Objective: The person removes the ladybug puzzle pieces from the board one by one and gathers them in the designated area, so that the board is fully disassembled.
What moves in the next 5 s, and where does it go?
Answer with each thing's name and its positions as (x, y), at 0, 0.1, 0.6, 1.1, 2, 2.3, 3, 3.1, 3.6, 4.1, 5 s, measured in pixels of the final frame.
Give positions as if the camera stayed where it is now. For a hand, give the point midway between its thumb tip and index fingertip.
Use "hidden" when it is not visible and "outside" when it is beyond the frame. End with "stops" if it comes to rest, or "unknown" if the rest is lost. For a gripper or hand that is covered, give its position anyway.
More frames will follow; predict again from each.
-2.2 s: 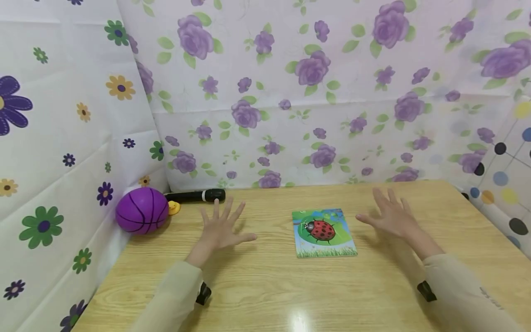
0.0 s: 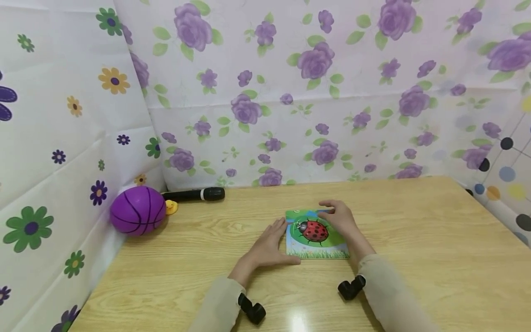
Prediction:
green corner puzzle piece: (295, 219) (295, 219) (295, 219) (295, 217) (295, 218) (298, 213) (342, 198) (350, 199) (366, 200) stops
right hand: (313, 207) (307, 207) (296, 214) (296, 217) (297, 210) (299, 206) (343, 190) (350, 190) (365, 192) (365, 193) (313, 207)

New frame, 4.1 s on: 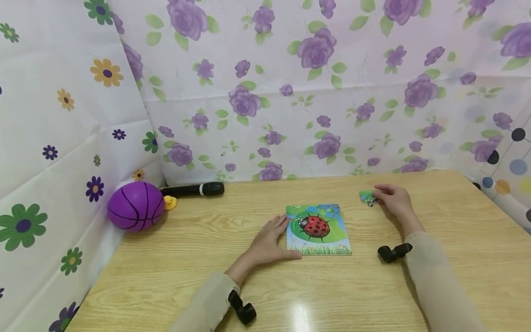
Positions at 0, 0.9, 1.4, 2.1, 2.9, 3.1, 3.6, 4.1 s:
right hand: (368, 188) (315, 202) (313, 211) (313, 211) (313, 207) (313, 205) (312, 208) (311, 212)

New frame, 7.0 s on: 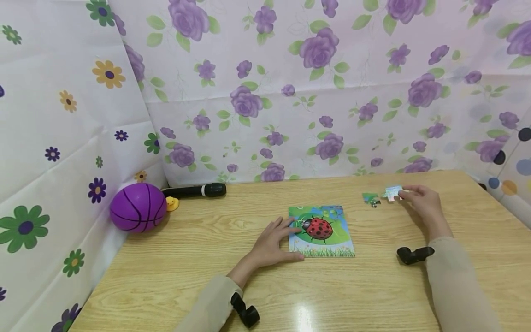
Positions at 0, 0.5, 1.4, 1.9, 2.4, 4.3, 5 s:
right hand: (392, 189) (393, 192) (379, 183) (335, 198) (327, 212) (327, 209) (328, 202)

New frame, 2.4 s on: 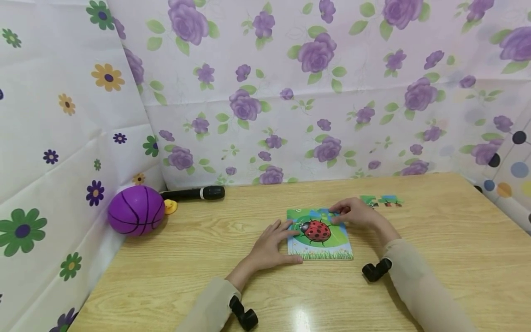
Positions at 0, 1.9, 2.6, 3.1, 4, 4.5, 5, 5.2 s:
blue corner puzzle piece: (333, 216) (331, 214) (330, 211) (340, 199) (400, 188) (416, 198) stops
right hand: (325, 214) (326, 211) (326, 205) (339, 195) (398, 181) (410, 191) stops

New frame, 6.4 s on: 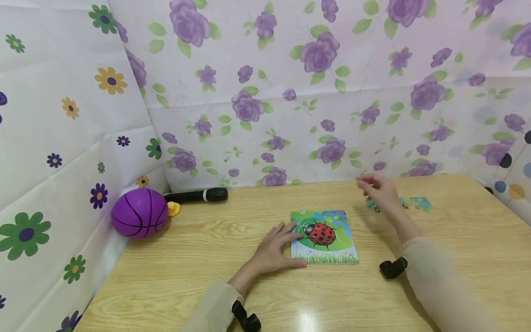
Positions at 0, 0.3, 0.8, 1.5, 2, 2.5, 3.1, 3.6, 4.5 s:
green ladybug-head puzzle piece: (304, 235) (304, 235) (304, 235) (303, 235) (304, 234) (303, 233) (304, 229) (313, 214) (367, 189)
right hand: (353, 179) (326, 193) (303, 222) (304, 231) (304, 231) (304, 227) (305, 221) (313, 207) (367, 183)

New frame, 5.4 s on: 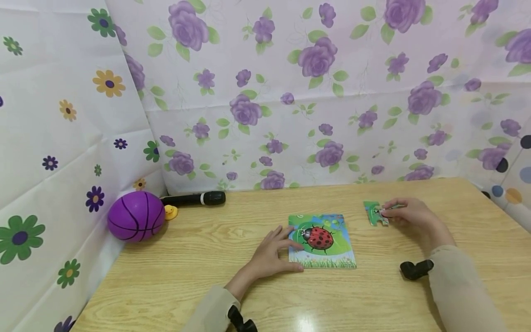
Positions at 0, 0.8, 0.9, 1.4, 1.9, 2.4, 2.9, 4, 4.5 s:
right hand: (375, 211) (375, 215) (374, 215) (374, 216) (373, 211) (347, 210) (316, 231) (318, 236) (317, 230)

